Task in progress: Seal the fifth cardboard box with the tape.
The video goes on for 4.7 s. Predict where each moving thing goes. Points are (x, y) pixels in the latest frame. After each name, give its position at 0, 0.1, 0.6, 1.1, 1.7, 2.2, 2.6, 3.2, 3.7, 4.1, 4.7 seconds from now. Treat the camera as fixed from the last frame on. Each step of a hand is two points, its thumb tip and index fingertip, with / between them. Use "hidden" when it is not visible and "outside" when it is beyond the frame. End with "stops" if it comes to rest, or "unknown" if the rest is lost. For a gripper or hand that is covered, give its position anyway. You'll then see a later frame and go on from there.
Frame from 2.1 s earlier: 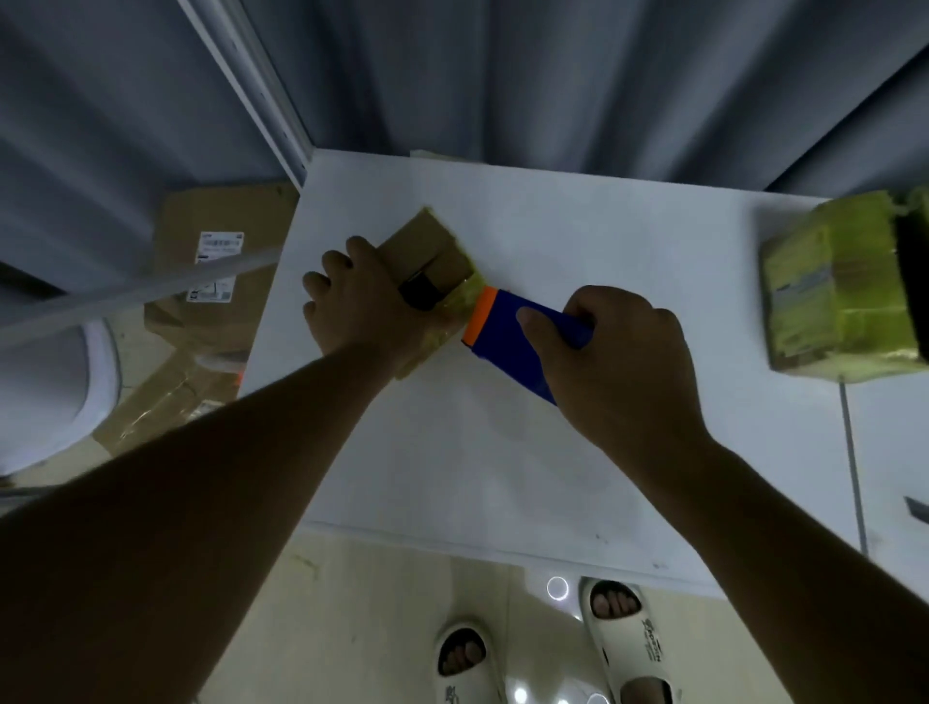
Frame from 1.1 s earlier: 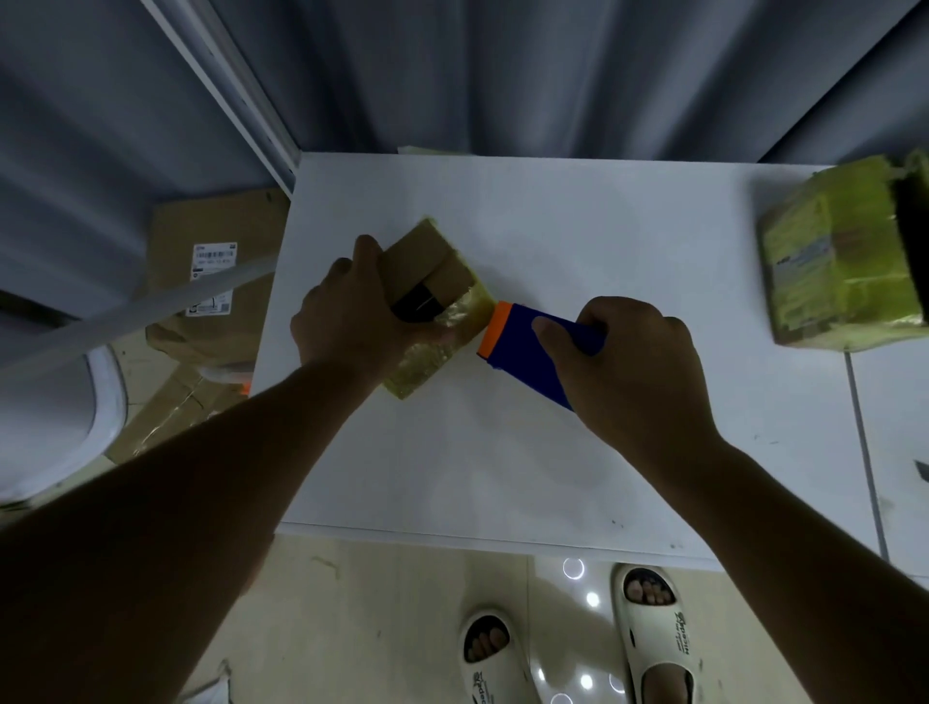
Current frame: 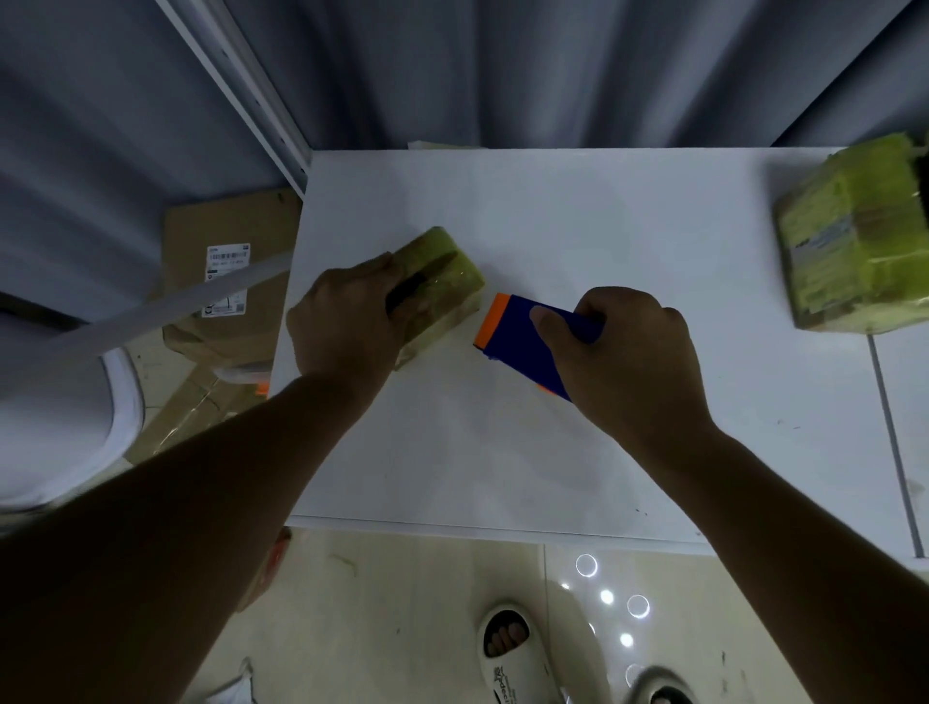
small cardboard box wrapped in yellow tape: (418, 293) (422, 300) (487, 372) (576, 441) (595, 461) (613, 493) (617, 503) (614, 489) (620, 502) (624, 495) (622, 486)
blue and orange tape dispenser: (540, 345) (542, 349) (672, 390) (685, 443) (673, 419) (672, 418) (660, 418) (655, 399) (684, 412) (745, 415) (736, 417)
left hand: (429, 289)/(401, 266) (438, 293)/(400, 267) (479, 416)/(469, 346) (563, 458)/(559, 388) (592, 481)/(568, 420) (609, 508)/(552, 430) (608, 515)/(568, 445) (592, 498)/(561, 442) (602, 525)/(565, 447) (601, 510)/(566, 447) (608, 493)/(602, 436)
right hand: (547, 307)/(586, 350) (549, 311)/(588, 353) (694, 322)/(720, 383) (710, 377)/(724, 422) (690, 379)/(694, 377) (703, 389)/(694, 386) (685, 391)/(679, 384) (668, 369)/(670, 364) (693, 392)/(706, 374) (761, 392)/(766, 374) (759, 401)/(766, 378)

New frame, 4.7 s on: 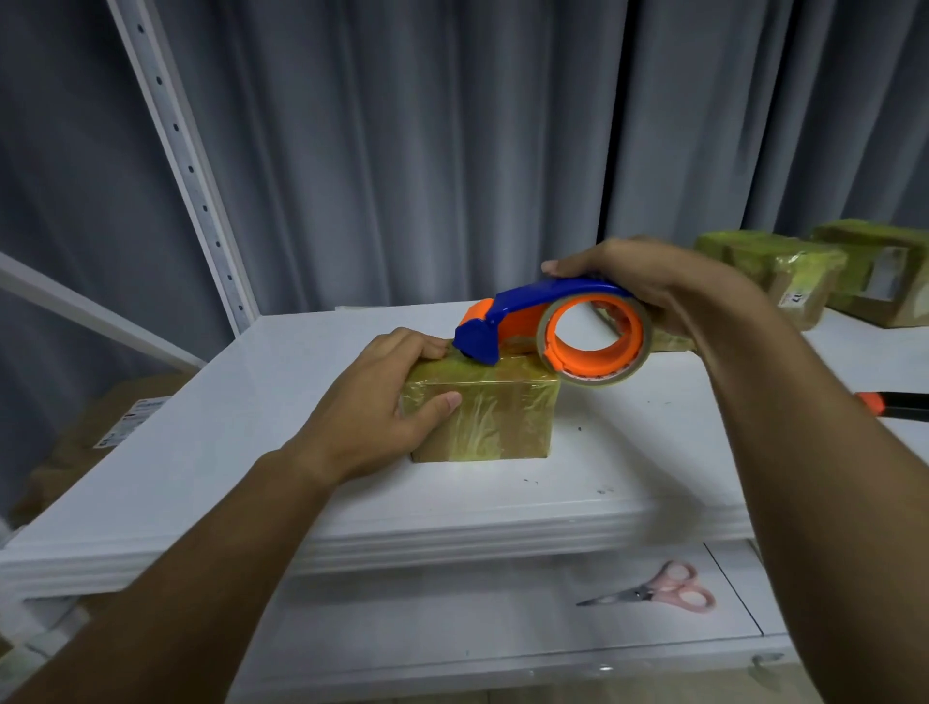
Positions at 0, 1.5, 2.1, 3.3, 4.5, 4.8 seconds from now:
small cardboard box wrapped in yellow tape: (480, 406) (493, 418) (501, 420) (491, 410) stops
blue and orange tape dispenser: (557, 325) (620, 357) (613, 360) (679, 388) (719, 382) (701, 397)
left hand: (457, 391)/(448, 354) (471, 400)/(469, 367) (503, 410)/(510, 358) (554, 414)/(549, 351) (551, 406)/(556, 348) (549, 400)/(558, 346)
right hand: (541, 269)/(562, 290) (617, 296)/(618, 316) (615, 293)/(616, 315) (673, 328)/(677, 345) (719, 320)/(726, 346) (679, 335)/(701, 358)

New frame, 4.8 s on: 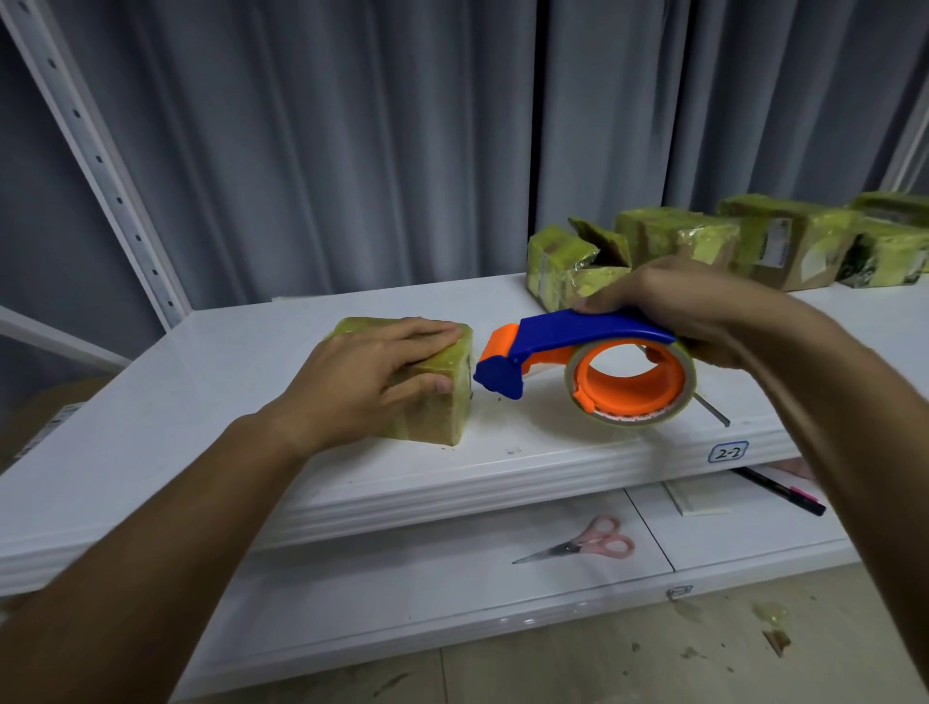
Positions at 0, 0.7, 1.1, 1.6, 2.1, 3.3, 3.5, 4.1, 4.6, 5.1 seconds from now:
small cardboard box wrapped in yellow tape: (405, 382) (406, 383) (405, 383) (399, 380) (409, 379) (429, 377) (424, 373) (404, 368) stops
blue and orange tape dispenser: (589, 359) (555, 332) (554, 316) (557, 319) (580, 317) (550, 290) (527, 290) (484, 285) (470, 288) (470, 289)
left hand: (450, 369)/(463, 320) (442, 361)/(465, 325) (442, 360)/(466, 327) (448, 356)/(464, 322) (452, 307)/(407, 315) (455, 369)/(446, 323) (437, 369)/(412, 321) (376, 310)/(411, 301) (371, 306)/(404, 300) (365, 300)/(396, 307)
right hand: (566, 303)/(590, 324) (521, 275)/(546, 289) (501, 262)/(534, 263) (505, 269)/(539, 260) (558, 253)/(584, 267) (533, 216)/(564, 242) (511, 211)/(538, 241) (480, 208)/(494, 236) (469, 211)/(481, 241) (471, 213)/(481, 243)

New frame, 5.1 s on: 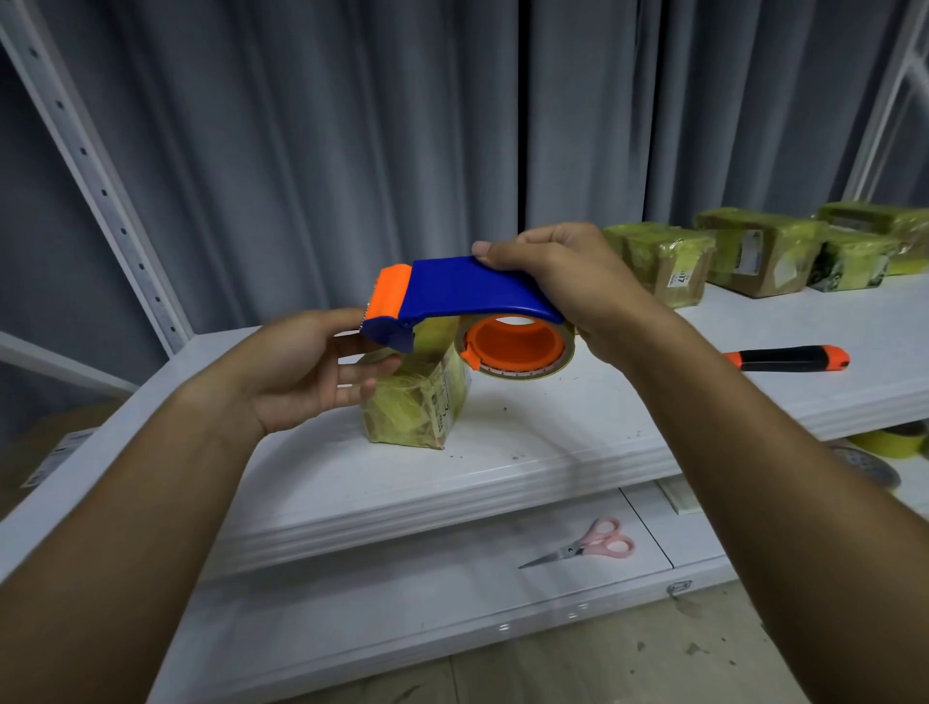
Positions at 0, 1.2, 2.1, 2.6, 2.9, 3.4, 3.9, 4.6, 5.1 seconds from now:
blue and orange tape dispenser: (475, 309) (463, 312) (461, 311) (457, 314) (455, 322) (472, 336) (501, 348) (498, 354) (501, 361)
left hand: (376, 321)/(405, 327) (369, 299)/(400, 305) (372, 319)/(404, 316) (374, 325)/(397, 322) (374, 343)/(393, 334) (354, 330)/(366, 346) (351, 339)/(340, 342) (346, 324)/(331, 320) (356, 350)/(353, 355)
right hand: (474, 242)/(482, 267) (471, 251)/(475, 270) (476, 250)/(477, 273) (471, 253)/(473, 275) (460, 258)/(464, 283) (465, 274)/(479, 298) (488, 287)/(502, 316) (488, 294)/(499, 318) (491, 304)/(505, 322)

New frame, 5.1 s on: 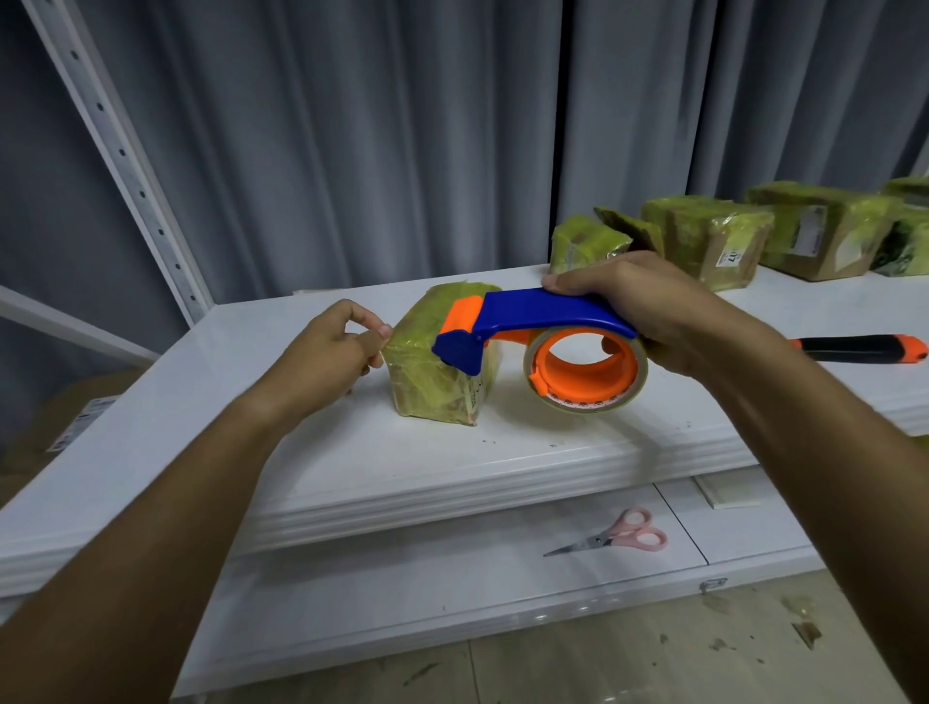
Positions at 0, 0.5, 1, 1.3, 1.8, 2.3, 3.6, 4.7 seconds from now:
small cardboard box wrapped in yellow tape: (437, 359) (442, 355) (446, 356) (450, 354) (451, 350) (461, 351) (476, 348) (471, 343)
blue and orange tape dispenser: (543, 340) (544, 341) (544, 343) (546, 340) (543, 339) (543, 342) (586, 350) (561, 347)
left hand: (385, 323)/(382, 328) (389, 326)/(411, 323) (403, 344)/(400, 318) (393, 349)/(402, 316) (390, 344)/(390, 328) (430, 341)/(432, 321) (472, 347)/(479, 315) (463, 342)/(469, 327)
right hand: (536, 276)/(549, 297) (535, 276)/(553, 297) (541, 285)/(555, 310) (546, 280)/(555, 303) (542, 279)/(554, 303) (540, 280)/(554, 303) (581, 298)/(585, 332) (529, 292)/(572, 288)

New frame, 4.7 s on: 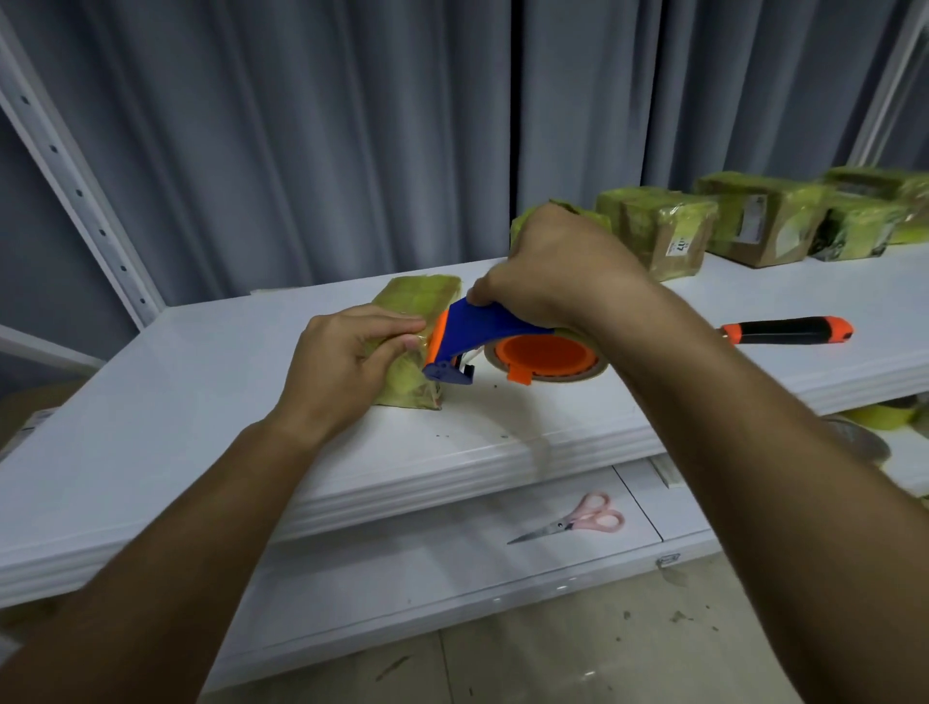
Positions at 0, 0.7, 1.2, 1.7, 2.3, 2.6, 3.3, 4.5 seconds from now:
small cardboard box wrapped in yellow tape: (411, 338) (424, 349) (427, 350) (422, 342) (410, 350) (395, 357) (410, 353) (407, 353)
blue and orange tape dispenser: (505, 340) (512, 379) (518, 313) (521, 302) (519, 281) (522, 279) (517, 273) (477, 268)
left hand: (411, 337)/(418, 322) (427, 334)/(434, 324) (453, 340)/(428, 321) (451, 342)/(388, 304) (397, 354)/(375, 307) (345, 339)/(367, 294) (453, 332)/(420, 313) (385, 288)/(413, 293)
right hand: (471, 286)/(513, 280) (495, 306)/(513, 298) (501, 264)/(536, 253) (506, 253)/(546, 245) (494, 228)/(532, 217) (498, 213)/(539, 233) (498, 204)/(538, 235) (470, 195)/(501, 241)

